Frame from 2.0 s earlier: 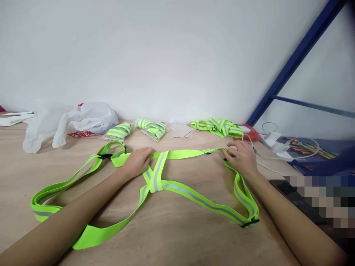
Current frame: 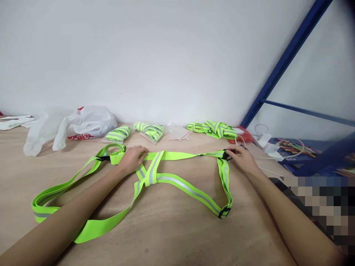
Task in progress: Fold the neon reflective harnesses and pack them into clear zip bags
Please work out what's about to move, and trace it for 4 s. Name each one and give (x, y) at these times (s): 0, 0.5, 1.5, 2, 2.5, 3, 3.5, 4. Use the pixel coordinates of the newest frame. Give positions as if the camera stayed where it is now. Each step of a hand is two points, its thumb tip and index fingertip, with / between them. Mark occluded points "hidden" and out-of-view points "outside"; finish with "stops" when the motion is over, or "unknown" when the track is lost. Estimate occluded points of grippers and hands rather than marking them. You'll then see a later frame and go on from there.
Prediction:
neon reflective harness: (153, 171) (154, 172) (157, 173) (160, 170) (161, 164) (166, 170) (166, 172) (164, 177)
left hand: (147, 153)/(149, 154) (147, 155)/(149, 154) (143, 157)/(144, 153) (142, 192)/(148, 183) (152, 166)/(153, 173) (154, 170)/(161, 171) (156, 177)/(160, 174) (155, 184)/(160, 182)
right hand: (226, 151)/(226, 149) (214, 157)/(212, 150) (221, 155)/(216, 150) (175, 186)/(168, 172) (180, 176)/(174, 177) (179, 183)/(173, 176) (180, 180)/(176, 180) (181, 176)/(179, 182)

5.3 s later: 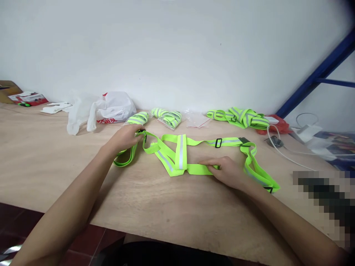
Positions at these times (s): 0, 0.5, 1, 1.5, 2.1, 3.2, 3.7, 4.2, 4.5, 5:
neon reflective harness: (181, 155) (179, 154) (182, 152) (183, 146) (186, 153) (198, 171) (189, 152) (154, 162) (154, 162) (157, 166)
left hand: (144, 135)/(146, 133) (137, 132)/(135, 134) (144, 143)/(146, 143) (144, 134)/(143, 136) (160, 139)/(160, 147) (121, 114)/(114, 116) (77, 93)/(57, 88) (83, 142)/(71, 138) (145, 181)/(140, 169) (90, 136)/(91, 140)
right hand: (210, 166)/(197, 164) (208, 166)/(195, 163) (210, 164)/(197, 162) (216, 152)/(208, 150) (182, 187)/(174, 169) (236, 202)/(247, 210) (293, 156)/(278, 149) (222, 187)/(215, 173) (185, 170)/(181, 158) (209, 176)/(209, 176)

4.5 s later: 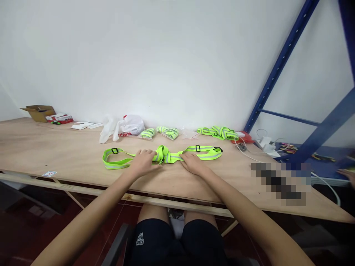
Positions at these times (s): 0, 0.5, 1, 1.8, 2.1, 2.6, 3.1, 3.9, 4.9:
neon reflective harness: (164, 155) (167, 154) (180, 141) (171, 137) (170, 133) (168, 129) (162, 139) (171, 159) (173, 153)
left hand: (160, 163)/(156, 158) (143, 132)/(138, 136) (110, 108)/(106, 111) (97, 111)/(94, 110) (93, 107)/(88, 106) (83, 106)/(78, 106) (83, 110)/(77, 112) (120, 139)/(119, 139) (169, 137)/(169, 140)
right hand: (183, 161)/(180, 155) (198, 165)/(198, 166) (227, 149)/(226, 153) (262, 129)/(258, 130) (265, 129)/(261, 128) (266, 118)/(260, 116) (251, 133)/(257, 134) (228, 149)/(231, 149) (188, 168)/(188, 173)

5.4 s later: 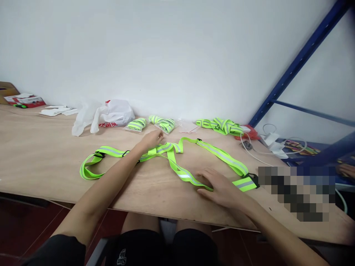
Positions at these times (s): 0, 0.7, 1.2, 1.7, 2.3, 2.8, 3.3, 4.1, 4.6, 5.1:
neon reflective harness: (171, 154) (168, 153) (168, 145) (177, 146) (176, 175) (169, 144) (155, 146) (119, 186) (159, 145) (167, 155)
left hand: (162, 138)/(162, 138) (154, 161)/(148, 158) (151, 137)/(148, 143) (145, 109)/(140, 113) (95, 54)/(84, 74) (61, 55)/(40, 63) (48, 47)/(33, 54) (77, 70)/(57, 80) (42, 54)/(30, 67) (33, 52)/outside
right hand: (202, 185)/(198, 182) (183, 168)/(182, 163) (195, 149)/(196, 149) (231, 112)/(241, 120) (279, 140)/(279, 105) (292, 140)/(290, 135) (274, 144)/(278, 150) (165, 222)/(165, 203) (281, 154)/(272, 153) (277, 168)/(278, 157)

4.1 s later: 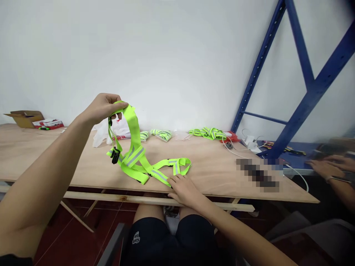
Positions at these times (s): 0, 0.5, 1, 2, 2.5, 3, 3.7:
neon reflective harness: (141, 161) (163, 137) (167, 141) (166, 145) (162, 145) (157, 147) (166, 141)
left hand: (129, 104)/(120, 109) (114, 99)/(107, 104) (119, 100)/(104, 104) (117, 112)/(103, 114) unknown
right hand: (169, 193)/(168, 182) (231, 139)/(230, 141) (231, 148)/(233, 142) (236, 151)/(234, 153) (233, 149)/(235, 152) (232, 144)/(225, 142) (228, 147)/(231, 148)

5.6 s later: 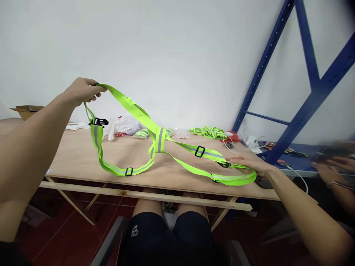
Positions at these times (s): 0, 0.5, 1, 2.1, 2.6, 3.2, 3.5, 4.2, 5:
neon reflective harness: (160, 140) (157, 127) hidden (157, 163) (157, 162) (152, 163) (151, 163) (156, 164) (159, 162)

